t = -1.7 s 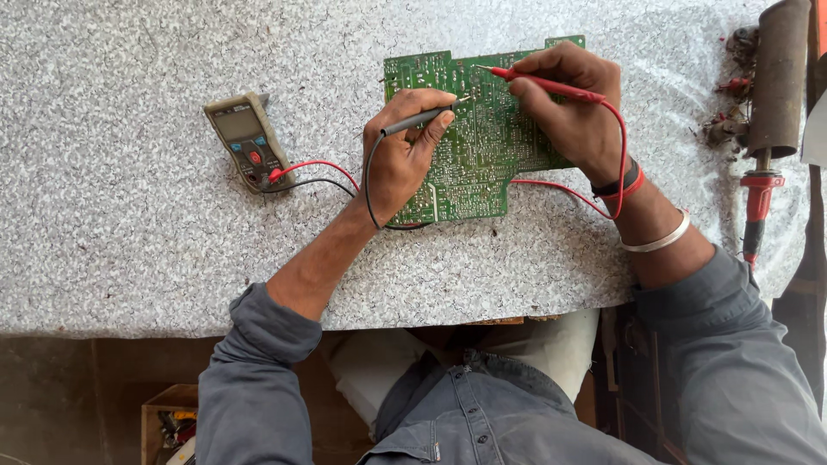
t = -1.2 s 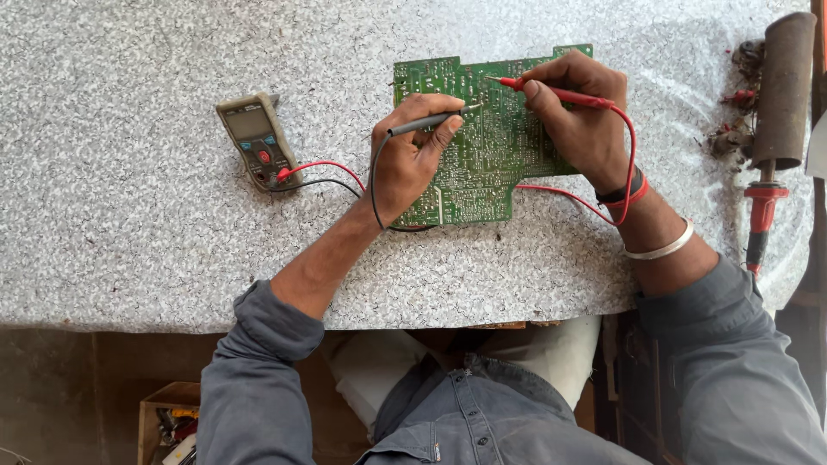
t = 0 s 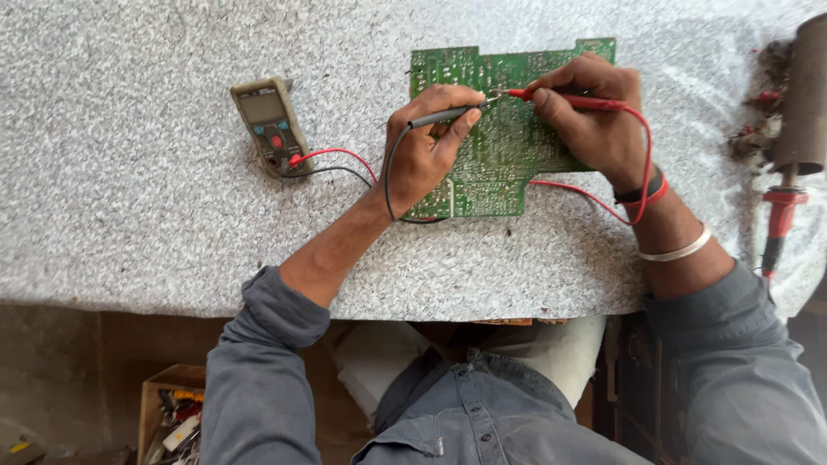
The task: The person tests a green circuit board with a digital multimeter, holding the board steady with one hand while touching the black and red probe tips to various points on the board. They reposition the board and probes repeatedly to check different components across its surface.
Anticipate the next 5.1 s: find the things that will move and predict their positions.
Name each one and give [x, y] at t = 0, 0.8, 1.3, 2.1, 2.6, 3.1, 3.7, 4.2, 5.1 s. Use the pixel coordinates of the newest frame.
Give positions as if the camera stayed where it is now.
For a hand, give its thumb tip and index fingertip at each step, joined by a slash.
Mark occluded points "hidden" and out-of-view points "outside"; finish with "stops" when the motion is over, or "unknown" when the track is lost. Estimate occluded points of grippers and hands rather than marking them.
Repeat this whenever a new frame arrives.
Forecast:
black multimeter probe: [447, 114] [435, 107] [435, 108] [420, 99] [429, 106] stops
red multimeter probe: [562, 99] [574, 98] [574, 99] [571, 99] [618, 57] [691, 26] outside outside outside
left hand: [476, 115]/[480, 102] [467, 103]/[471, 91] [464, 101]/[467, 93] [450, 94]/[449, 90] [460, 97]/[460, 92] [466, 98]/[464, 93] stops
right hand: [538, 95]/[542, 91] [553, 88]/[552, 92] [548, 89]/[549, 93] [545, 92]/[548, 93] [630, 67]/[607, 9] [742, 8]/[693, 7] [797, 5]/outside [803, 8]/outside [792, 13]/outside

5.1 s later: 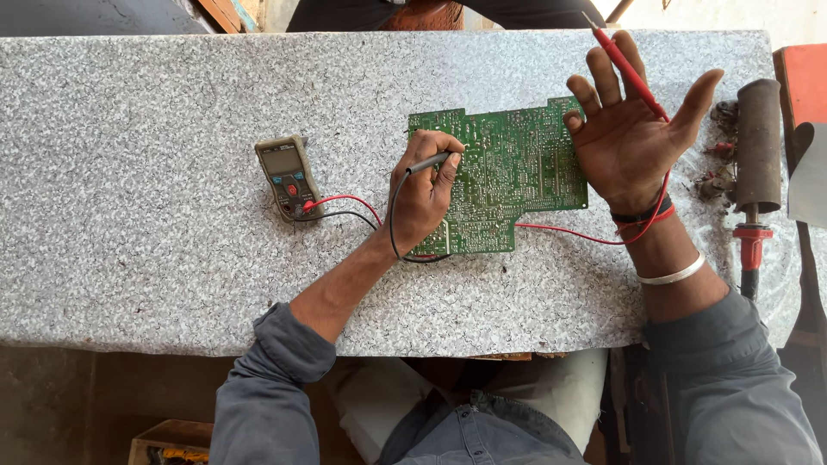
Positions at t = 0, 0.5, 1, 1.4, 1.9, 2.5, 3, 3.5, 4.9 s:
red multimeter probe: [628, 71] [626, 71] [620, 119] [614, 130] [611, 128] [586, 111] [583, 117] [589, 112] [590, 110]
right hand: [722, 84]/[621, 53] [712, 82]/[614, 55] [604, 100]/[578, 103] [593, 108]/[570, 115] [587, 112]/[564, 117] [561, 113]/[551, 107] [552, 117]/[553, 115] [551, 114]/[553, 107] [550, 111]/[558, 104]

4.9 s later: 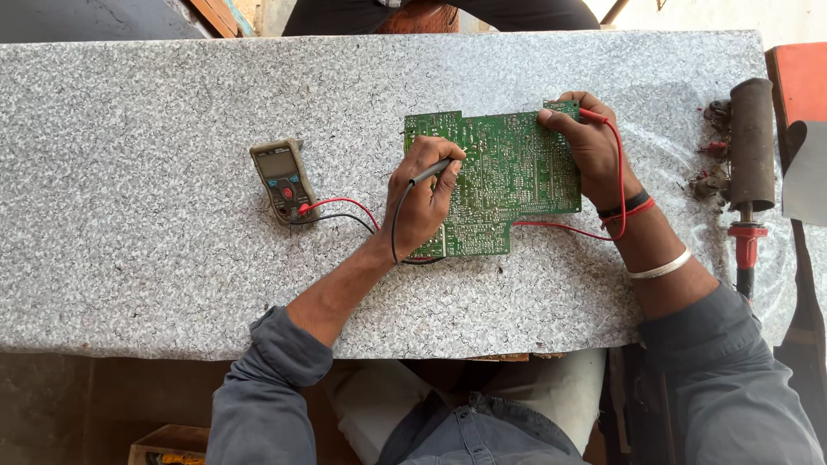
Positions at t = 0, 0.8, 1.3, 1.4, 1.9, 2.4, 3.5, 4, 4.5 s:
red multimeter probe: [583, 112] [584, 114] [596, 121] [595, 121] [586, 115] [590, 111] [607, 116] stops
right hand: [544, 113]/[552, 106] [550, 106]/[553, 104] [555, 102]/[537, 102] [556, 100]/[541, 104] [551, 104]/[546, 105] [551, 95]/[540, 97] [565, 96]/[542, 115] [553, 97]/[534, 117] [553, 100]/[535, 119]

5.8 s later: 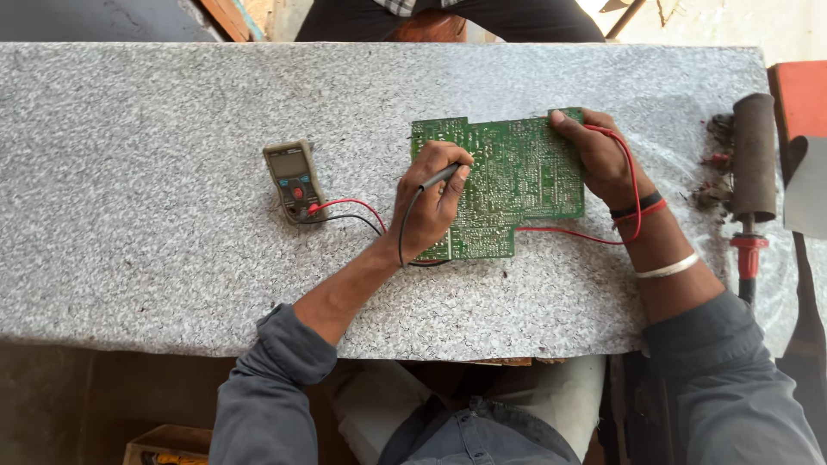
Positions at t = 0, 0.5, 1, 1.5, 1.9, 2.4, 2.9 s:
right hand: [554, 110]/[543, 123] [553, 116]/[543, 108] [553, 116]/[543, 100] stops

